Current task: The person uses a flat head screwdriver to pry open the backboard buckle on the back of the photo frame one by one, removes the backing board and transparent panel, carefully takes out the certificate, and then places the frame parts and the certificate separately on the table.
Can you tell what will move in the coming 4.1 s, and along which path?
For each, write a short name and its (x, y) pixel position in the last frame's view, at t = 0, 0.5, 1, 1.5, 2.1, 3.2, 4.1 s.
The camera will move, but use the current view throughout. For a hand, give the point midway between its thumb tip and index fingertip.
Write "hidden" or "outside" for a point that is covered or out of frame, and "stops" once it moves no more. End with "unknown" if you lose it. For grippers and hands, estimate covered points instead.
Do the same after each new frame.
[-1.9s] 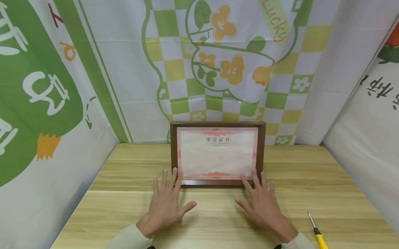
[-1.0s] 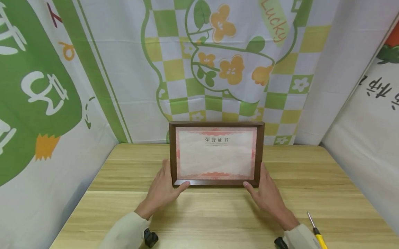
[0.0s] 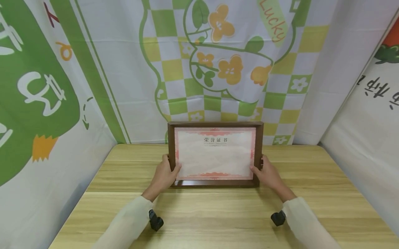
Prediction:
brown wooden photo frame: (215, 154) (215, 155) (216, 156) (217, 173) (216, 182) (210, 191) (210, 192)
left hand: (172, 159) (170, 158) (170, 161) (169, 167) (163, 173) (165, 180) (163, 178)
right hand: (248, 160) (249, 159) (249, 160) (246, 166) (249, 169) (246, 178) (247, 190)

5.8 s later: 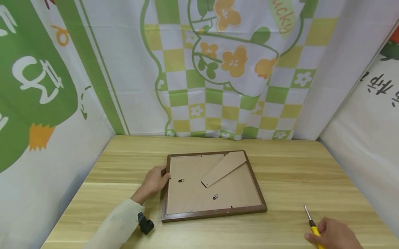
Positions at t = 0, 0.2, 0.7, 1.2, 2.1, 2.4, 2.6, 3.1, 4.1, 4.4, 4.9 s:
yellow-handled flat head screwdriver: (314, 227) (309, 225) (275, 193) (226, 177) (190, 176) (183, 176) (182, 175) (180, 174) (181, 171) (181, 172) (178, 168)
right hand: (303, 231) (302, 229) (272, 197) (228, 178) (191, 176) (185, 176) (184, 175) (182, 172) (184, 171) (184, 172) (179, 166)

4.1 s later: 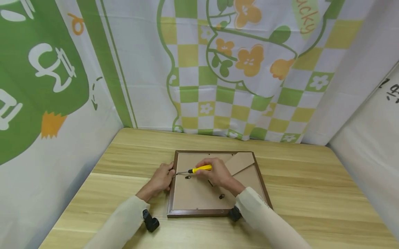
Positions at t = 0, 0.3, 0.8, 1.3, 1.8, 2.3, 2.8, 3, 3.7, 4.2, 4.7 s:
yellow-handled flat head screwdriver: (194, 170) (194, 171) (191, 167) (180, 161) (195, 174) (207, 175) (214, 172) (218, 173) (220, 172) (220, 173) (216, 178)
left hand: (171, 165) (171, 165) (172, 167) (172, 169) (170, 164) (171, 159) (180, 157) (184, 157) (176, 177) (182, 177) (182, 176)
right hand: (191, 169) (191, 170) (187, 164) (170, 164) (193, 172) (205, 174) (212, 172) (216, 173) (218, 172) (218, 173) (213, 176)

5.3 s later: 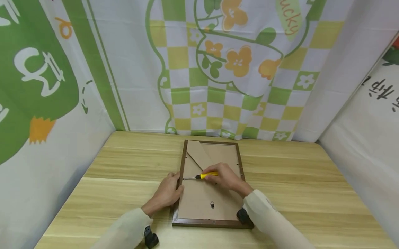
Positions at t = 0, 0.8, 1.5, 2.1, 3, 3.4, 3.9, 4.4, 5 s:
yellow-handled flat head screwdriver: (201, 176) (188, 168) (195, 170) (187, 171) (192, 174) (197, 162) (206, 159) (203, 155) (201, 153)
right hand: (199, 175) (180, 169) (188, 170) (175, 173) (183, 174) (191, 162) (201, 158) (199, 155) (197, 153)

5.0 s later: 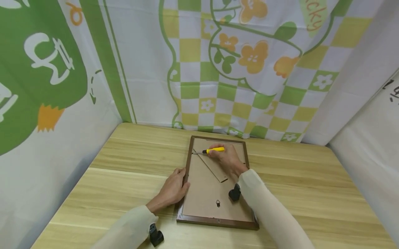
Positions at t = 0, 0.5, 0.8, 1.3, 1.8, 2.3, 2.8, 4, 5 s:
brown wooden photo frame: (218, 179) (217, 179) (218, 179) (218, 179) (218, 181) (220, 181) (220, 181) (217, 188) (220, 187)
yellow-handled flat head screwdriver: (208, 151) (193, 148) (205, 148) (205, 145) (212, 150) (232, 156) (232, 158) stops
left hand: (183, 174) (183, 174) (183, 173) (182, 173) (184, 177) (195, 162) (207, 162) (198, 176) (201, 178)
right hand: (204, 150) (187, 147) (198, 145) (196, 143) (207, 148) (228, 152) (228, 154) (232, 153) (232, 154)

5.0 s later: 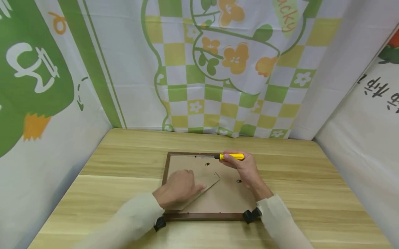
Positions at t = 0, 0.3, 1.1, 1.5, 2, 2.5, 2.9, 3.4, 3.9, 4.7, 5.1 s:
yellow-handled flat head screwdriver: (221, 157) (223, 157) (225, 157) (222, 159) (220, 160) (209, 170) (204, 178) (202, 179) (192, 175) (204, 171) (210, 158)
left hand: (191, 178) (178, 153) (169, 168) (174, 170) (172, 175) (174, 186) (176, 186) (178, 187) (177, 188) stops
right hand: (220, 153) (221, 154) (222, 154) (220, 155) (218, 157) (204, 167) (199, 175) (198, 177) (183, 174) (198, 168) (205, 157)

